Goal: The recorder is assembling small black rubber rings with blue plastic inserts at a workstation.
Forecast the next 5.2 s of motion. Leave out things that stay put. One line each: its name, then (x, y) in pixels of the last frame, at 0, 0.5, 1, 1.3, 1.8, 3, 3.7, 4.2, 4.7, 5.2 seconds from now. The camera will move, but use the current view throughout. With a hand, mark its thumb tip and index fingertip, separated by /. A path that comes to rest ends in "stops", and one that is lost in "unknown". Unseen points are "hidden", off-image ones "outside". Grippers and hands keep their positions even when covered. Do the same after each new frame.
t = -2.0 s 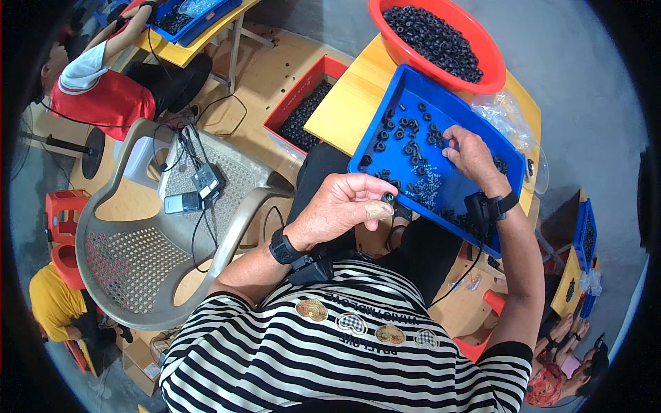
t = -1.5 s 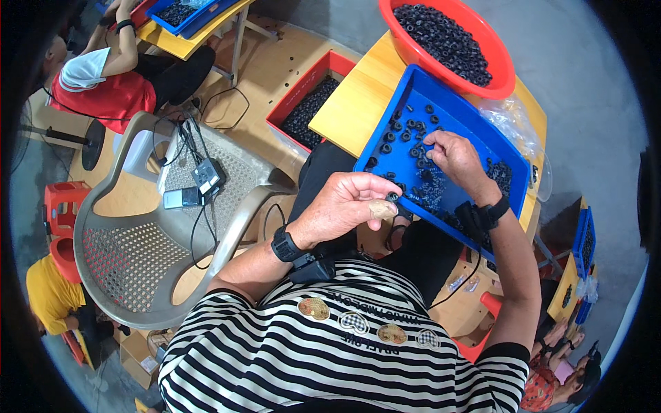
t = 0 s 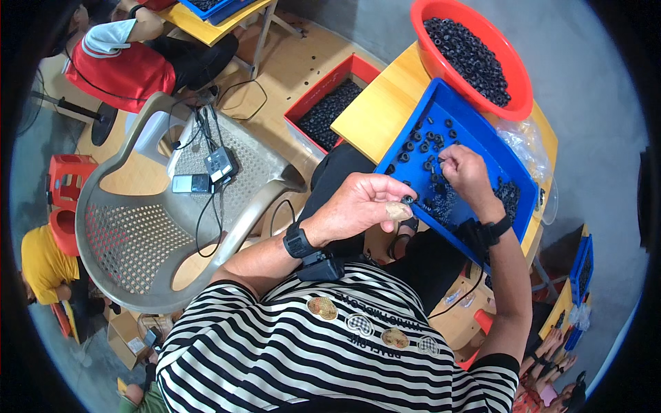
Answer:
black rubber ring with insert: (407, 199) (431, 201) (434, 207) (432, 210) (428, 211) (430, 217) (428, 223) (425, 219) (428, 222) (431, 223)
small black rubber cap: (441, 160) (447, 204) (451, 209) (454, 213) (452, 209) (442, 220) (438, 228) stops
left hand: (406, 211)/(414, 198) (428, 214)/(438, 199) (432, 217)/(440, 201) (430, 220)/(439, 203) (426, 222)/(436, 207) (429, 229)/(439, 208) (424, 231)/(433, 221) (420, 227)/(432, 214) (422, 230)/(433, 215) (425, 235)/(434, 218)
right hand: (447, 164)/(444, 156) (446, 209)/(451, 199) (442, 223)/(449, 212) (457, 219)/(450, 204) (462, 213)/(443, 193) (441, 225)/(442, 209) (439, 233)/(436, 216) (444, 232)/(445, 218) (444, 226)/(442, 225) (445, 224)/(443, 227)

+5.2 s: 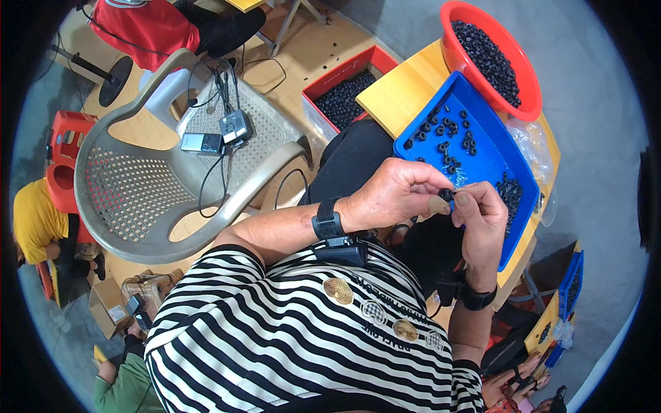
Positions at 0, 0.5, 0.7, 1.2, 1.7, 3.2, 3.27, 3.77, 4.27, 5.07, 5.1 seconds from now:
black rubber ring with insert: (445, 194) (454, 195) (457, 196) (460, 197) (462, 201) (465, 196) (464, 196) (463, 194) (466, 195) (478, 205) (477, 204)
small black rubber cap: (452, 196) (463, 198) (470, 199) (468, 198) (470, 202) (472, 199) (471, 199) (471, 197) (474, 199) hidden hidden
left hand: (440, 205)/(448, 191) (448, 206)/(454, 191) (450, 209)/(457, 192) (459, 210)/(462, 194) (460, 212)/(469, 194) (461, 204)/(468, 190) (461, 206)/(467, 190) (458, 208)/(468, 188) (461, 208)/(477, 187) (473, 216)/(489, 192) (473, 215)/(489, 192)
right hand: (460, 194)/(457, 198) (475, 196)/(468, 199) (481, 199)/(473, 202) (471, 199)/(472, 201) (470, 202)/(475, 203) (486, 197)/(479, 198) (486, 199)/(476, 198) (485, 197)/(461, 186) (489, 201)/(457, 184) (499, 200)/(470, 179) (499, 196)/(471, 180)

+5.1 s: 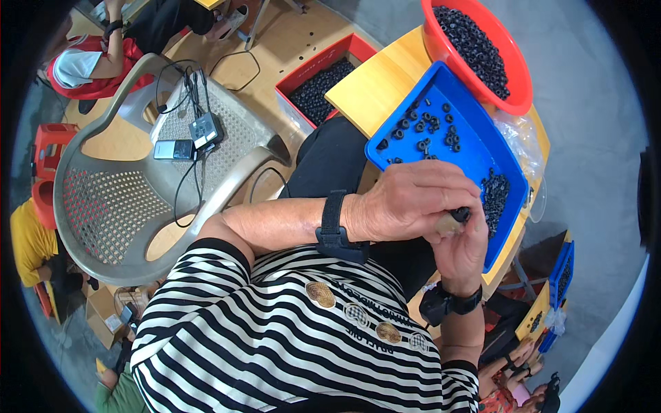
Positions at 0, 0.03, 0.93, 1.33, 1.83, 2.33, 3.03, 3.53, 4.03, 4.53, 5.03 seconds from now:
black rubber ring with insert: (460, 215) (459, 214) (471, 225) (457, 203) (436, 206) (436, 201) (431, 203) (429, 209) (431, 211) (433, 217) (438, 218)
small black rubber cap: hidden hidden hidden hidden hidden (450, 209) (443, 209) (438, 214) (439, 217) (439, 221) hidden
left hand: (454, 226)/(472, 203) (454, 225)/(472, 202) (467, 232)/(485, 213) (451, 213)/(471, 194) (431, 213)/(445, 195) (433, 214)/(444, 195) (429, 218)/(441, 198) (426, 219)/(438, 200) (423, 218)/(437, 206) (427, 226)/(443, 208) (431, 230)/(450, 209)
right hand: (484, 210)/(452, 184) (484, 205)/(453, 185) (487, 225)/(466, 189) (466, 200)/(449, 195) (450, 206)/(447, 212) (450, 215)/(454, 208) (445, 215)/(451, 203) (441, 218)/(441, 210) (446, 217)/(442, 212) (448, 221)/(422, 201) (455, 223)/(424, 205)

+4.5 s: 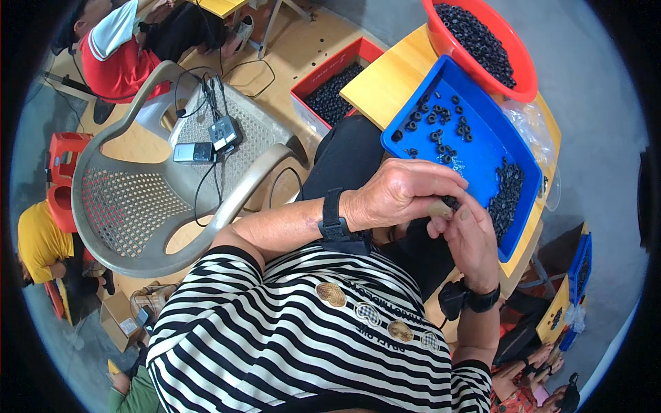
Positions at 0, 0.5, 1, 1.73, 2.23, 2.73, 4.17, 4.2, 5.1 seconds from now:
black rubber ring with insert: (449, 202) (454, 201) (460, 198) (448, 190) (439, 184) (431, 181) (426, 190) (426, 190) (426, 199)
small black rubber cap: (455, 205) hidden hidden hidden hidden (440, 184) (436, 192) (436, 192) (433, 202)
left hand: (444, 211)/(458, 192) (448, 214)/(464, 191) (456, 227)/(470, 194) (455, 192)/(442, 185) (429, 198)/(448, 174) (428, 195)/(442, 175) (422, 200)/(427, 180) (422, 200)/(427, 181) (419, 206)/(431, 190)
right hand: (464, 204)/(437, 188) (470, 203)/(439, 190) (466, 202)/(444, 191) (432, 190)/(418, 181) (451, 187)/(430, 172) (456, 183)/(429, 173) (439, 199)/(440, 184) (438, 199)/(439, 185) (439, 207)/(427, 191)

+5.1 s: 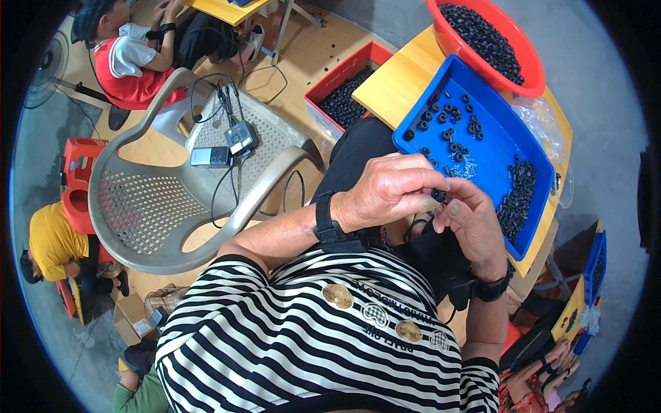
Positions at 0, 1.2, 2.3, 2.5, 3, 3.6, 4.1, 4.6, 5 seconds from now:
black rubber ring with insert: (438, 195) (447, 196) (460, 202) (461, 192) (463, 185) (465, 178) (452, 187) (447, 190) (447, 192)
small black rubber cap: (445, 198) hidden hidden hidden hidden hidden (460, 189) (458, 192) (458, 196)
left hand: (431, 202)/(442, 186) (438, 204)/(451, 187) (452, 215)/(473, 189) (471, 226)/(472, 179) (477, 192)/(472, 177) (460, 190)/(471, 169) (448, 199)/(460, 179) (444, 205)/(452, 183) (444, 206)/(452, 183)
right hand: (451, 202)/(439, 187) (454, 196)/(438, 187) (465, 203)/(452, 189) (454, 201)/(461, 182) (447, 191)/(457, 192) (465, 180)/(462, 173) (467, 190)/(452, 179) (464, 197)/(458, 188) (459, 204)/(460, 188)

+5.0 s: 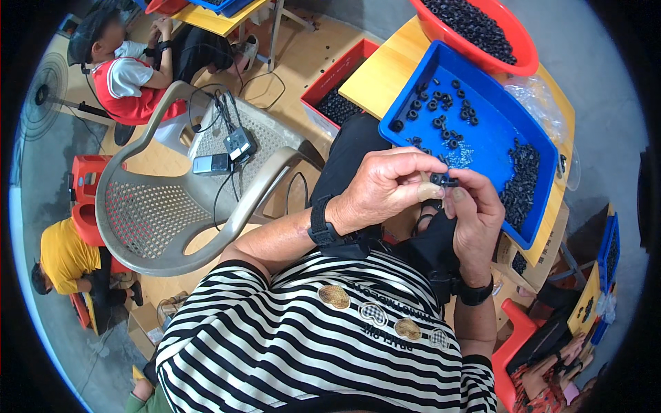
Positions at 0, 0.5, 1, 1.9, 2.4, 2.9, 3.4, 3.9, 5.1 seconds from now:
black rubber ring with insert: (438, 179) (436, 180) (434, 181) (432, 184) (443, 176) (440, 169) (528, 171) (565, 173) hidden
small black rubber cap: (450, 182) (448, 183) (443, 184) (439, 186) hidden hidden hidden (568, 170) hidden
left hand: (435, 194)/(442, 169) (435, 197)/(441, 172) (432, 194)/(439, 170) (425, 187)/(439, 169) (448, 206)/(460, 158) (462, 183)/(455, 161) (451, 170)/(456, 151) (426, 179)/(433, 161) (428, 171)/(430, 161)
right hand: (452, 190)/(451, 173) (450, 188)/(448, 174) (451, 185)/(449, 174) (446, 187)/(419, 174) (450, 181)/(430, 170) (434, 176)/(436, 161) (455, 182)/(446, 165) (573, 173)/(569, 164) (465, 143)/(464, 136)

